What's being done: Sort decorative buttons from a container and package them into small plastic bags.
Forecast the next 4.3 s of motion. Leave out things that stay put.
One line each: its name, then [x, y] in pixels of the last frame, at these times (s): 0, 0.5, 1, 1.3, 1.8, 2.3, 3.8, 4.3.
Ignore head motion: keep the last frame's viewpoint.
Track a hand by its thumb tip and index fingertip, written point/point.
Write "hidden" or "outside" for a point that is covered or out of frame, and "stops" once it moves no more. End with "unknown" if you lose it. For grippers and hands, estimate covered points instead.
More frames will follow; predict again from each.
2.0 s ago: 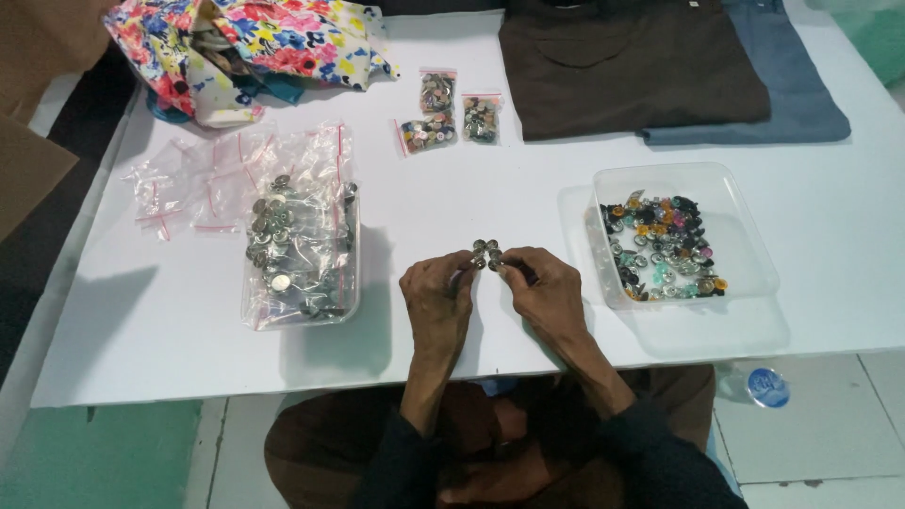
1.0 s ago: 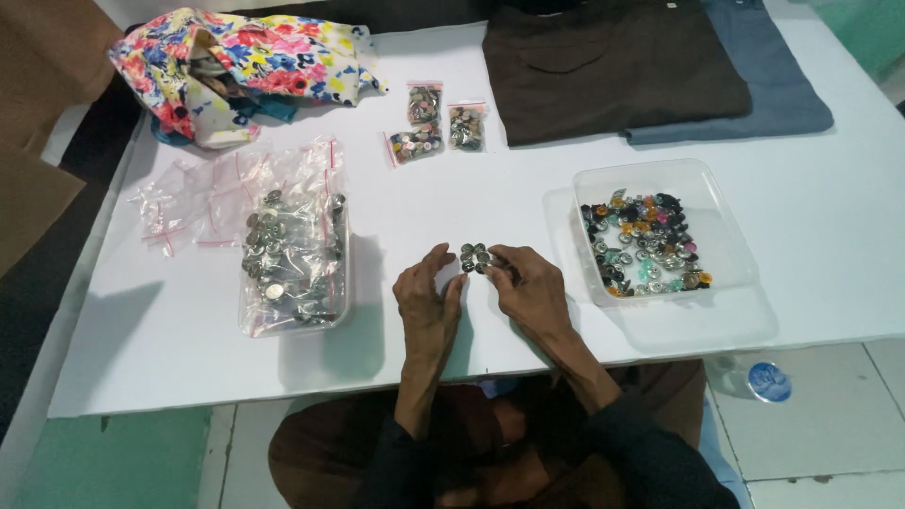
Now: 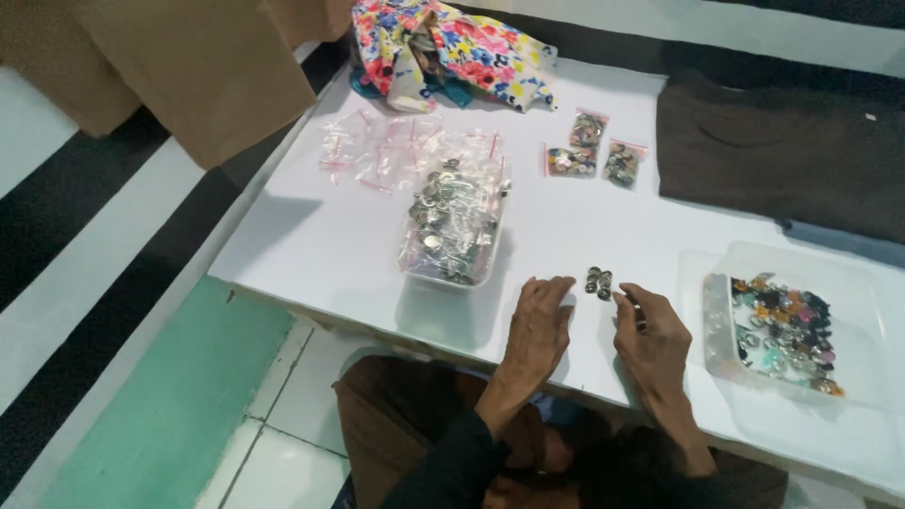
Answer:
small clear zip bag with red seal: hidden hidden hidden hidden [363, 194] [356, 196] [318, 286] [499, 326]
left hand: [571, 308]/[576, 282] [488, 342]/[480, 335] [343, 237]/[340, 218] [361, 232]/[365, 202] [366, 211]/[364, 202] [346, 207]/[335, 187] [314, 297]/[310, 275] [490, 316]/[489, 300]
right hand: [620, 293]/[623, 286] [514, 344]/[509, 325] [356, 320]/[334, 280] [334, 282]/[340, 234] [350, 243]/[361, 195] [350, 230]/[353, 215] [327, 296]/[323, 290] [503, 331]/[520, 308]

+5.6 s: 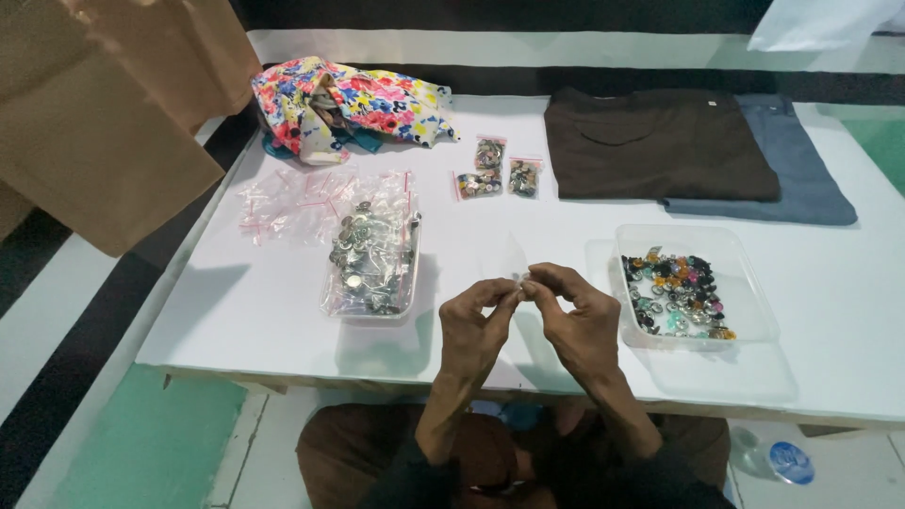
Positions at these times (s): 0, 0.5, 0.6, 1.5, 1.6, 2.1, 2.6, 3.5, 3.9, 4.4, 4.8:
small clear zip bag with red seal: [506, 264] [524, 277] [523, 275] [539, 298] [534, 298] [487, 283] [484, 276] [485, 269] [477, 269] [490, 270] [475, 264]
small bunch of metallic buttons: [517, 299] [517, 299] [517, 299] [516, 295] [516, 294] [516, 292] [512, 287] [504, 284] stops
left hand: [519, 290]/[520, 287] [512, 280]/[519, 277] [508, 282]/[516, 281] [530, 303]/[529, 300] [528, 302]/[528, 301] [473, 287]/[481, 279] [475, 275]/[478, 272] [480, 269]/[479, 264] [467, 269]/[468, 266] [478, 269]/[480, 266] [464, 264]/[465, 259]
right hand: [526, 284]/[529, 270] [542, 293]/[520, 281] [546, 290]/[521, 280] [556, 307]/[542, 302] [553, 302]/[536, 293] [524, 299]/[518, 290] [524, 298]/[521, 294] [503, 252]/[492, 247] [529, 287]/[511, 276] [512, 250]/[505, 237] [517, 256]/[510, 245]

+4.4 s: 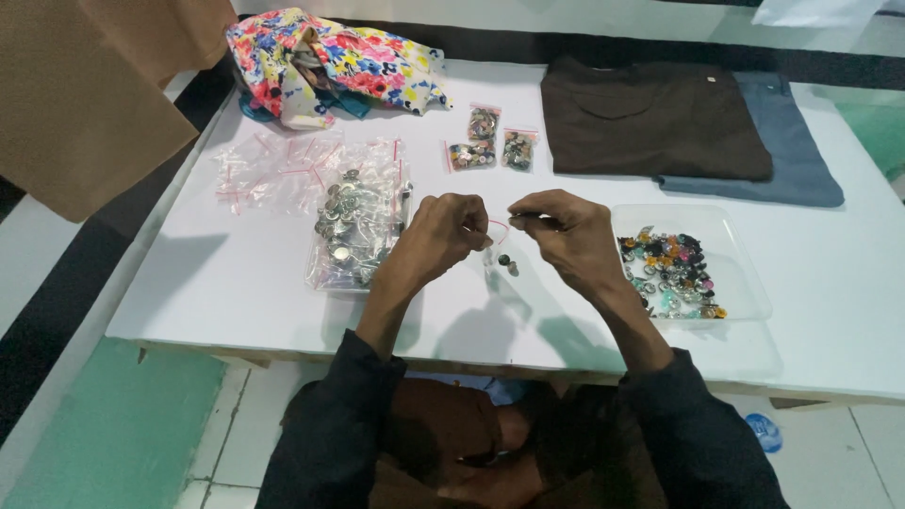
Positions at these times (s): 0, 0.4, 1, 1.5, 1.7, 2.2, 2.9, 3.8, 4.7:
small clear zip bag with red seal: [493, 242] [479, 236] [477, 241] [489, 237] [491, 235] [506, 243] [490, 273] [485, 272] [350, 252]
small bunch of metallic buttons: [508, 263] [508, 263] [474, 257] [490, 254] [492, 254] [508, 259] [494, 289] [493, 288] hidden
left hand: [482, 241]/[484, 237] [466, 235]/[467, 230] [467, 243]/[468, 239] [483, 239]/[485, 233] [485, 234]/[485, 229] [506, 242]/[480, 184] [489, 252]/[484, 251] [497, 265]/[484, 240] [333, 228]/[318, 209]
right hand: [518, 221]/[512, 208] [521, 228]/[514, 217] [508, 225]/[507, 210] [497, 221]/[484, 206] [502, 218]/[493, 197] [524, 236]/[521, 218] [510, 247]/[506, 243] [501, 245]/[498, 240] [379, 254]/[391, 260]

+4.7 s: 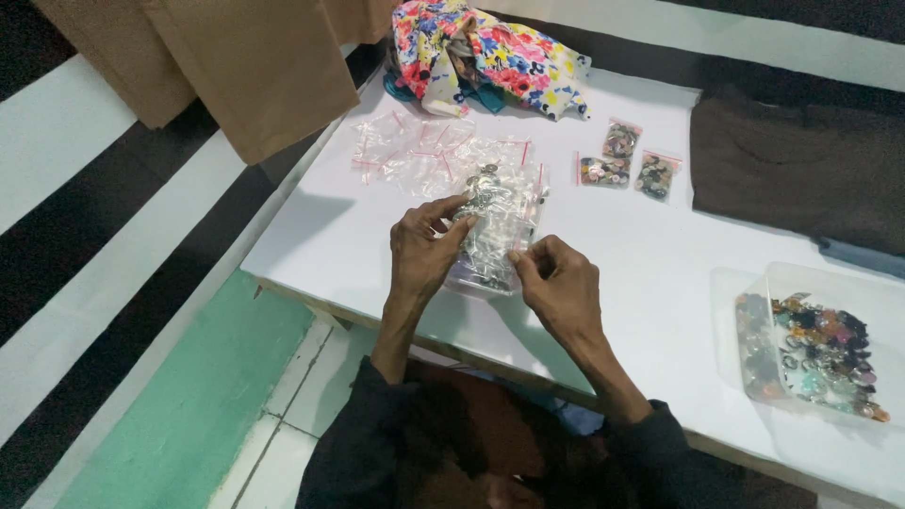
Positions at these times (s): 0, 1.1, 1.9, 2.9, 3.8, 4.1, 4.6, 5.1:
clear tub of colorful buttons: [827, 344] [827, 344] [827, 344] [785, 372] outside stops
left hand: [478, 220]/[467, 199] [466, 213]/[464, 192] [670, 322]/[676, 300] [770, 413]/[735, 394] [688, 368]/[706, 365] [758, 382]/[771, 374] [804, 385]/[825, 378] [774, 410]/[791, 411]
right hand: [516, 255]/[525, 264] [512, 256]/[532, 227] [780, 301]/[789, 278] [750, 407]/[738, 373] [787, 405]/[749, 352] [827, 397]/[789, 357] [826, 452]/[811, 418] [848, 437]/[821, 399]

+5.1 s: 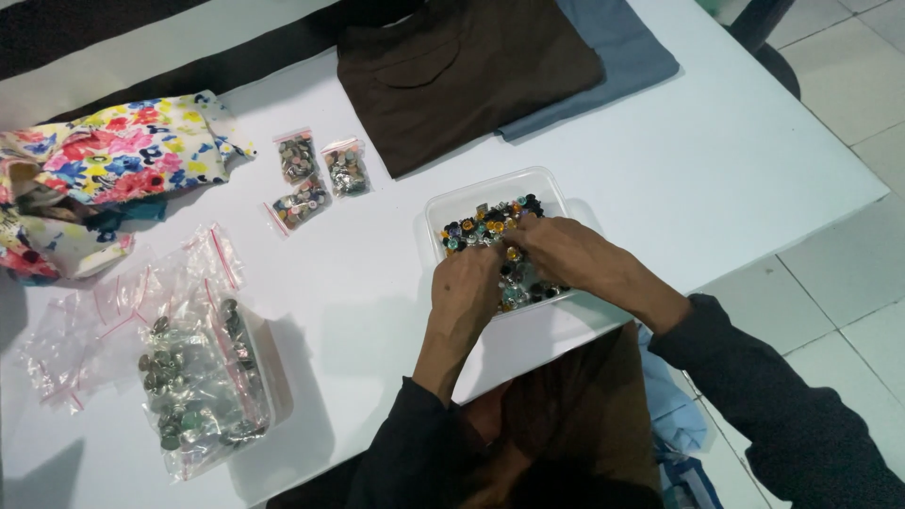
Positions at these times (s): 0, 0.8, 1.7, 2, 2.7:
left hand: [486, 280]/[499, 268] [480, 252]/[490, 238] [488, 230]/[489, 207] [479, 223]/[478, 208] [470, 216]/[470, 199]
right hand: [540, 257]/[514, 240] [531, 269]/[533, 270] [513, 233]/[496, 231] [518, 250]/[505, 230] [493, 250]/[503, 253]

